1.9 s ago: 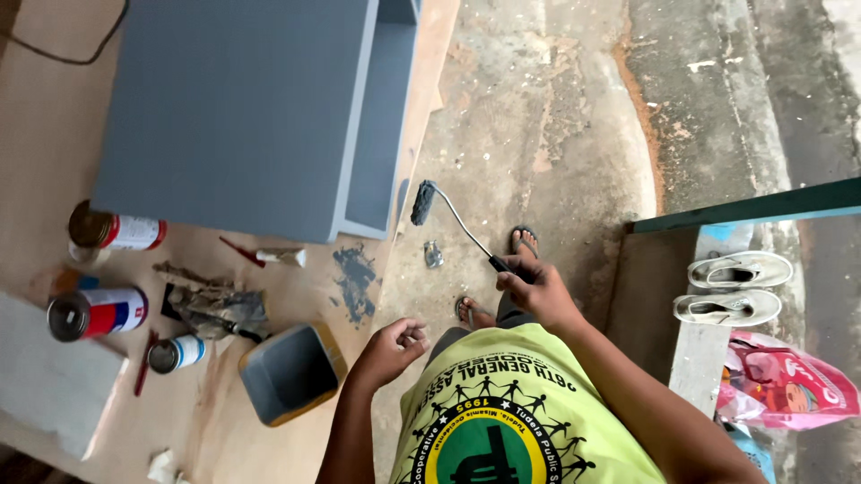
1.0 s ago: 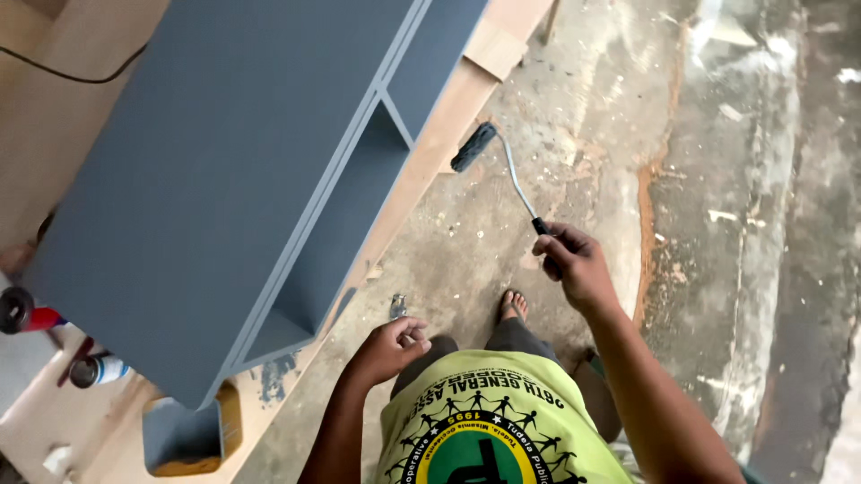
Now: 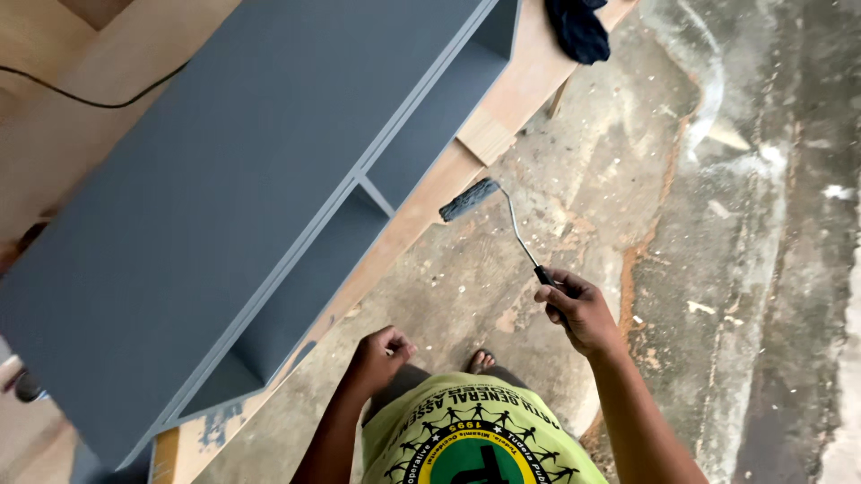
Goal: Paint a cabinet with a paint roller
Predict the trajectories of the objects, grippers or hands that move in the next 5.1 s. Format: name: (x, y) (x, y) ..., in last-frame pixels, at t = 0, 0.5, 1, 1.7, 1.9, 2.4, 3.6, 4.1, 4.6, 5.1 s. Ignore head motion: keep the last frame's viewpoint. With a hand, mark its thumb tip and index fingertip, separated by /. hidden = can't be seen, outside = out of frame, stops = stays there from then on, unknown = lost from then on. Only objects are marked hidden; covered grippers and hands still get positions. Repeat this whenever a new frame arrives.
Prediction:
small paint roller with black handle: (514, 226) (586, 135) (662, 34) outside outside outside outside outside outside outside
left hand: (409, 352)/(407, 351) (439, 266)/(437, 284) (545, 144)/(525, 156) (594, 46)/(591, 50) (578, 40)/(575, 46) outside outside outside outside outside
right hand: (542, 288)/(541, 276) (610, 203)/(601, 194) (684, 83)/(671, 84) outside outside outside outside outside outside outside

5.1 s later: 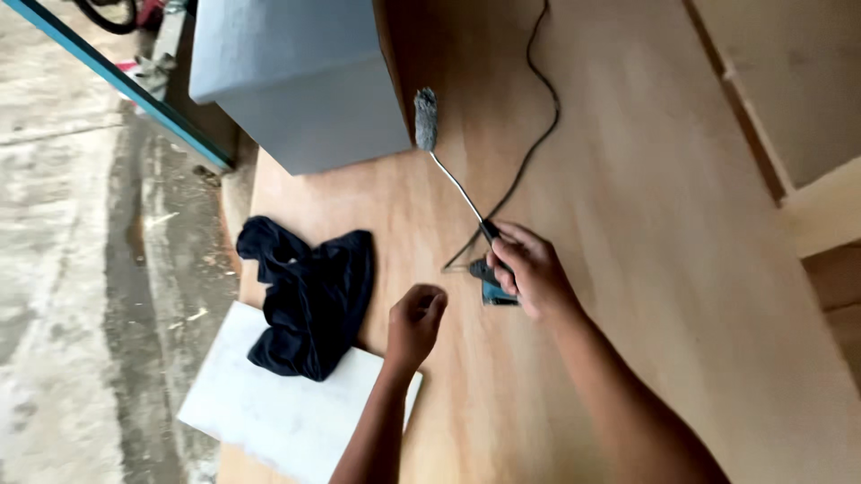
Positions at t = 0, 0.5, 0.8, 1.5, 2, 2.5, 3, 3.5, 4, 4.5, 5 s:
small paint roller with black handle: (455, 181) (443, 108) (421, 83) (430, 98) (429, 119) (404, 48) (438, 133) (470, 119) (427, 110) (414, 56) (460, 145)
left hand: (440, 296)/(440, 297) (463, 231)/(461, 228) (479, 203)/(472, 199) (467, 227)/(453, 225) (483, 217)/(475, 217) (495, 223)/(487, 222) (492, 221)/(483, 225) (493, 221)/(484, 224) (489, 220)/(483, 215) stops
right hand: (496, 242)/(490, 223) (478, 154)/(465, 142) (460, 123)/(447, 116) (469, 136)/(457, 129) (462, 150)/(453, 142) (432, 92)/(428, 84) (482, 171)/(468, 156) (502, 165)/(502, 141) (451, 149)/(446, 127) (432, 86)/(428, 78) (490, 178)/(484, 159)

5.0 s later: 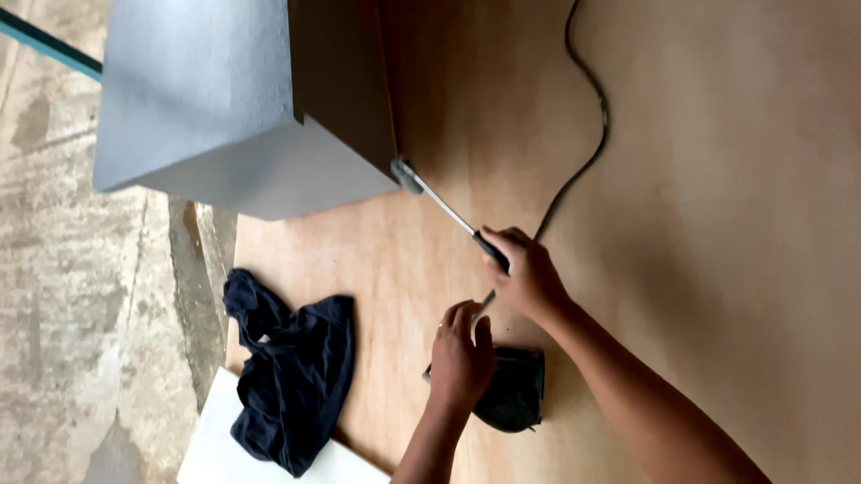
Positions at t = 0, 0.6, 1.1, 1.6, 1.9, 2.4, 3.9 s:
small paint roller with black handle: (447, 208) (396, 84) (407, 120) (426, 208) (425, 196) (426, 206) outside
right hand: (488, 253)/(480, 227) (431, 117)/(421, 103) (439, 159)/(433, 144) (466, 246)/(455, 220) (467, 239)/(455, 214) (475, 249)/(464, 221) (370, 69)/(360, 32)

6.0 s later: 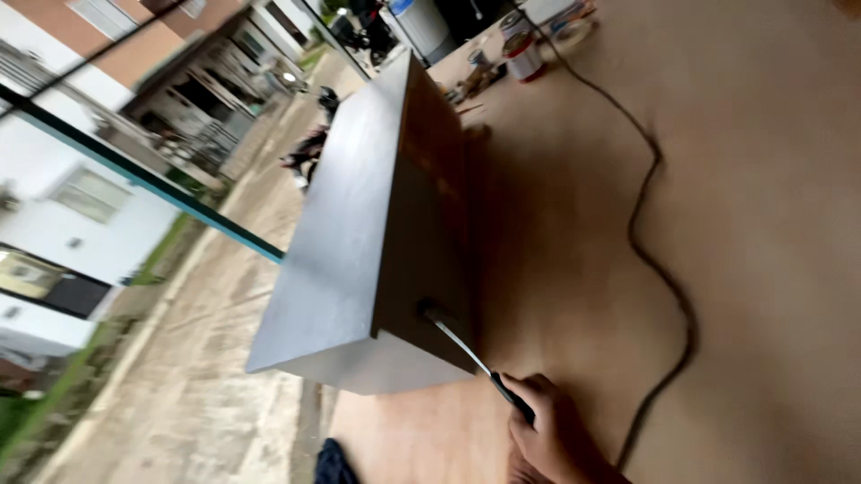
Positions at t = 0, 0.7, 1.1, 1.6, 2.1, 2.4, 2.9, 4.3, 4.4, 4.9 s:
small paint roller with black handle: (465, 350) (470, 210) (481, 277) (482, 246) (477, 236) (482, 242) (478, 246) (475, 230) (472, 223) (480, 295)
right hand: (516, 405)/(501, 370) (478, 229)/(479, 219) (505, 309)/(503, 305) (496, 260)/(502, 268) (499, 261)/(496, 254) (511, 263)/(500, 253) (493, 264)/(489, 258) (499, 252)/(490, 238) (494, 244)/(486, 232) (507, 324)/(507, 307)

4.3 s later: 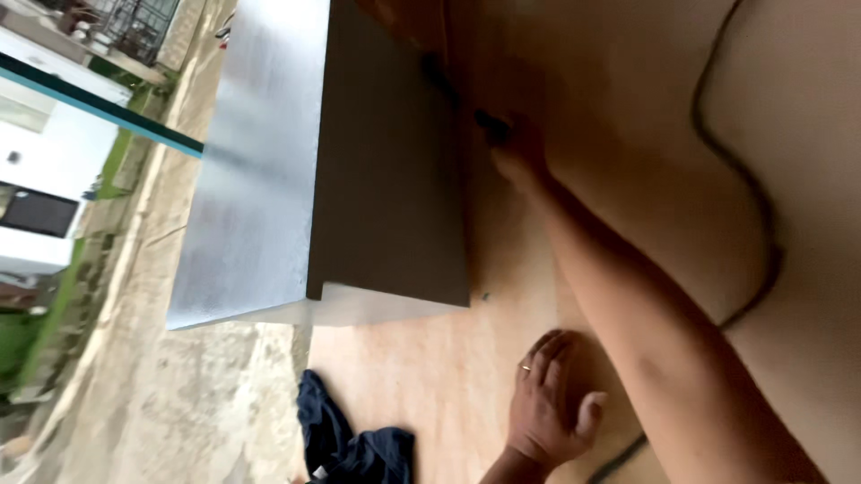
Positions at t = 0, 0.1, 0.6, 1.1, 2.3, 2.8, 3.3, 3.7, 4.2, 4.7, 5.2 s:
small paint roller with black handle: (461, 100) (457, 88) (471, 192) (511, 383) (476, 380) (482, 410) (432, 392) (396, 377) (416, 458) (429, 410) (453, 396)
left hand: (597, 395)/(574, 339) (594, 393)/(572, 338) (601, 369)/(580, 335) (572, 434)/(573, 416) outside/(530, 471) (536, 481)/(541, 465) outside outside outside outside outside
right hand: (494, 129)/(481, 110) (488, 118)/(476, 102) (508, 229)/(507, 206) (593, 471)/(582, 423) (513, 463)/(514, 424) outside/(555, 481) outside/(492, 434) (456, 461)/(456, 399) outside outside/(497, 461) outside/(502, 443)

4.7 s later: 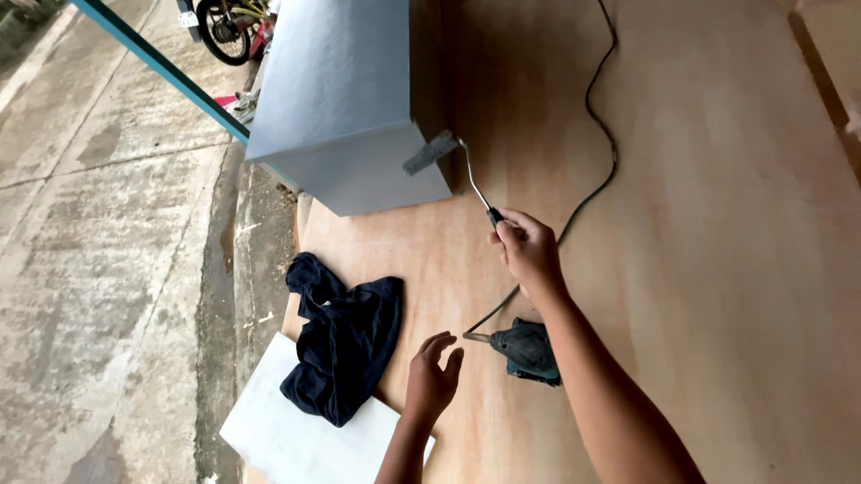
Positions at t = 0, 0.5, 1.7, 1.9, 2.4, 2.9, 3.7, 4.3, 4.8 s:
small paint roller with black handle: (471, 177) (473, 189) (479, 369) (460, 392) (324, 453) (283, 393) (203, 337) (246, 239) (234, 144)
left hand: (458, 351)/(458, 341) (432, 366)/(431, 355) outside outside outside outside (143, 413)/(131, 418) (170, 314)/(158, 317) (196, 199)/(193, 205)
right hand: (500, 224)/(496, 212) (494, 231)/(491, 221) (530, 439)/(524, 420) (507, 460)/(503, 443) outside (278, 459)/(281, 447) (189, 393)/(204, 382) (233, 288)/(245, 279) (221, 186)/(225, 188)

